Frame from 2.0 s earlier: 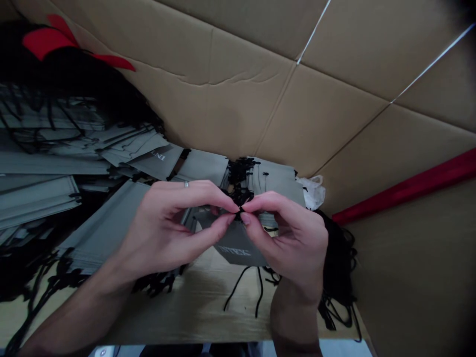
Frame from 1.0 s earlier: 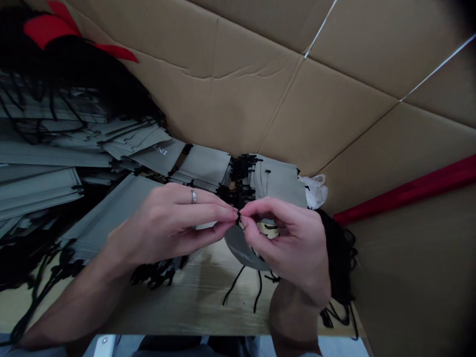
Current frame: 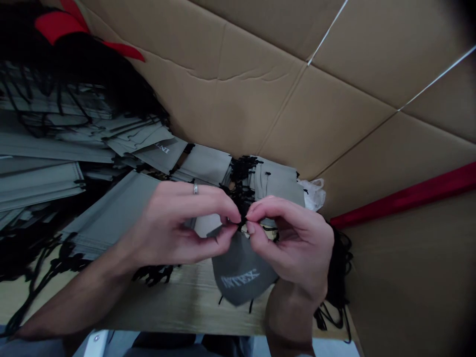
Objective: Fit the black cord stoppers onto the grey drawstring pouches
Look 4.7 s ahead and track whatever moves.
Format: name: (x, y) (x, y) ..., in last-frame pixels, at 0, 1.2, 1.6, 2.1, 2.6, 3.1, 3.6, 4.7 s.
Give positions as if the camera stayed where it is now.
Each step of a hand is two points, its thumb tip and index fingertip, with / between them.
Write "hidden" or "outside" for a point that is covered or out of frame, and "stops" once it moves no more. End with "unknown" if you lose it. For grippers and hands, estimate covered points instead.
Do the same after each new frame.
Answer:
grey INTEX pouch with black drawstring: (239, 266) (241, 259) (239, 239) (240, 259) (241, 247) (232, 270) (238, 249) (236, 261)
left hand: (234, 222)/(238, 226) (234, 223)/(236, 227) (230, 224)/(233, 234) (237, 221)/(236, 227) (235, 223)/(241, 216) (236, 218)/(234, 223) (235, 220)/(238, 224) (233, 222)/(237, 227)
right hand: (249, 223)/(247, 225) (251, 222)/(246, 226) (249, 221)/(242, 228) (253, 220)/(250, 223) (256, 214)/(253, 213) (251, 217)/(247, 220) (251, 218)/(248, 224) (253, 222)/(249, 225)

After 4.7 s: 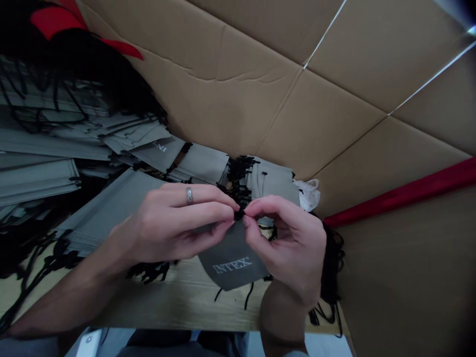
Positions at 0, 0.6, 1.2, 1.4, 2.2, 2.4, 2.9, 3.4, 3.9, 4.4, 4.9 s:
grey INTEX pouch with black drawstring: (232, 256) (236, 251) (237, 243) (237, 239) (214, 248) (210, 250) (199, 275) (201, 255) (209, 242) (222, 237) (229, 242)
left hand: (230, 219)/(234, 223) (227, 222)/(232, 227) (232, 219)/(238, 219) (232, 220)/(237, 219) (233, 212)/(238, 220) (229, 213)/(234, 227) (225, 234)/(223, 253) (223, 218)/(224, 230) (235, 221)/(238, 214) (238, 217)/(239, 213) (241, 218)/(242, 210)
right hand: (249, 219)/(245, 221) (247, 218)/(242, 222) (253, 214)/(250, 217) (251, 215)/(247, 218) (234, 229)/(240, 204) (238, 224)/(242, 219) (239, 241)/(249, 229) (248, 214)/(239, 214) (249, 214)/(247, 221) (250, 213)/(244, 219) (250, 215)/(246, 216)

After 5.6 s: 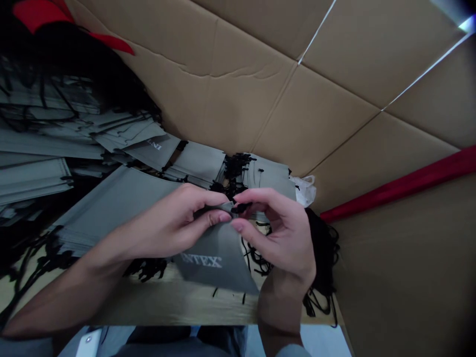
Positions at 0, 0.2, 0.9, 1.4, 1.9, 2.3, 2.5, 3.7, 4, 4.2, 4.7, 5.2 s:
grey INTEX pouch with black drawstring: (213, 254) (194, 276) (170, 288) (208, 253) (202, 259) (201, 265) (177, 305) (219, 245) (213, 254) (217, 249) (221, 244) (219, 254)
left hand: (231, 213)/(217, 229) (233, 218)/(216, 236) (224, 221)/(208, 243) (216, 218)/(207, 235) (211, 217)/(197, 239) (209, 228)/(193, 240) (209, 249)/(183, 248) (231, 207)/(235, 200) (230, 202)/(231, 192) (230, 203)/(232, 196) (226, 213)/(234, 210) (225, 220)/(227, 222)
right hand: (234, 221)/(236, 200) (236, 220)/(237, 214) (244, 217)/(234, 201) (239, 206)/(228, 211) (240, 211)/(231, 192) (229, 223)/(224, 226) (228, 244)/(229, 249) (237, 204)/(246, 200) (241, 201)/(245, 196) (240, 201)/(243, 202) (242, 207)/(237, 213) (242, 215)/(237, 227)

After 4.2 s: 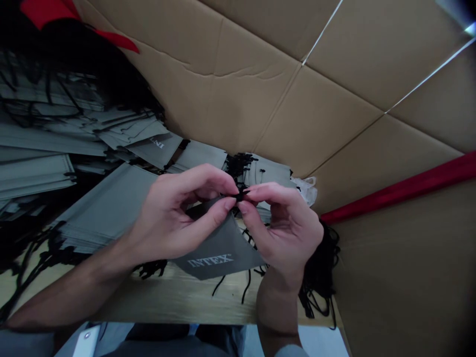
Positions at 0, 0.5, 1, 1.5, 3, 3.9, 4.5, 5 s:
grey INTEX pouch with black drawstring: (219, 248) (223, 243) (221, 253) (220, 261) (211, 252) (202, 259) (207, 227) (189, 267)
left hand: (232, 202)/(235, 196) (228, 213)/(236, 209) (227, 219)/(229, 221) (226, 224)/(224, 228) (234, 167)/(211, 209) (229, 168)/(204, 210) (219, 168)/(216, 189) (210, 175)/(214, 212)
right hand: (243, 201)/(246, 201) (245, 206)/(239, 213) (244, 215)/(239, 227) (240, 221)/(236, 232) (219, 217)/(215, 227) (215, 220)/(218, 228) (214, 218)/(219, 239) (202, 243)/(215, 220)

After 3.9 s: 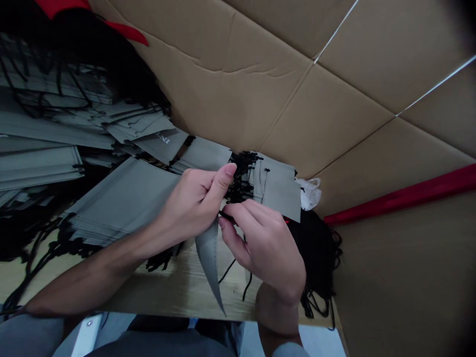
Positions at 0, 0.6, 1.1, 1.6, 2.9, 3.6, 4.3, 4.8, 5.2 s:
grey INTEX pouch with black drawstring: (209, 256) (213, 224) (200, 264) (214, 261) (238, 250) (234, 250) (214, 257) (220, 251) (203, 260)
left hand: (239, 166)/(212, 207) (228, 166)/(223, 187) (223, 172)/(224, 209) unknown
right hand: (223, 217)/(224, 225) (222, 215)/(224, 237) (212, 240)/(223, 218) (248, 202)/(251, 190) (257, 198)/(258, 205) (253, 199)/(256, 202) (255, 205)/(251, 205) (260, 208)/(259, 207) (251, 220)/(248, 219)

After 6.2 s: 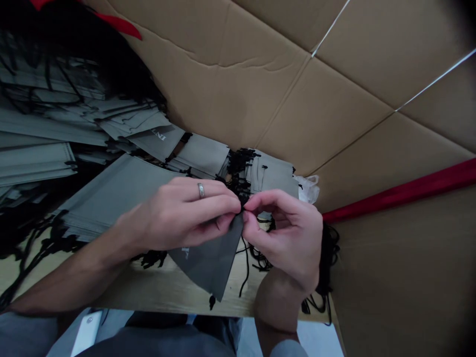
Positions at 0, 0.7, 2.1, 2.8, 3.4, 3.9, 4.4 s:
grey INTEX pouch with black drawstring: (210, 256) (219, 266) (213, 251) (223, 233) (218, 252) (200, 255) (179, 264)
left hand: (233, 214)/(238, 217) (237, 220)/(235, 227) (238, 218)/(242, 222) (239, 221)/(239, 224) (245, 226)/(247, 209) (241, 223)/(237, 225) (240, 236)/(227, 242)
right hand: (248, 216)/(245, 213) (251, 225)/(248, 227) (254, 213)/(250, 220) (253, 216)/(253, 225) (257, 212)/(260, 216) (241, 219)/(250, 200) (240, 233)/(246, 228)

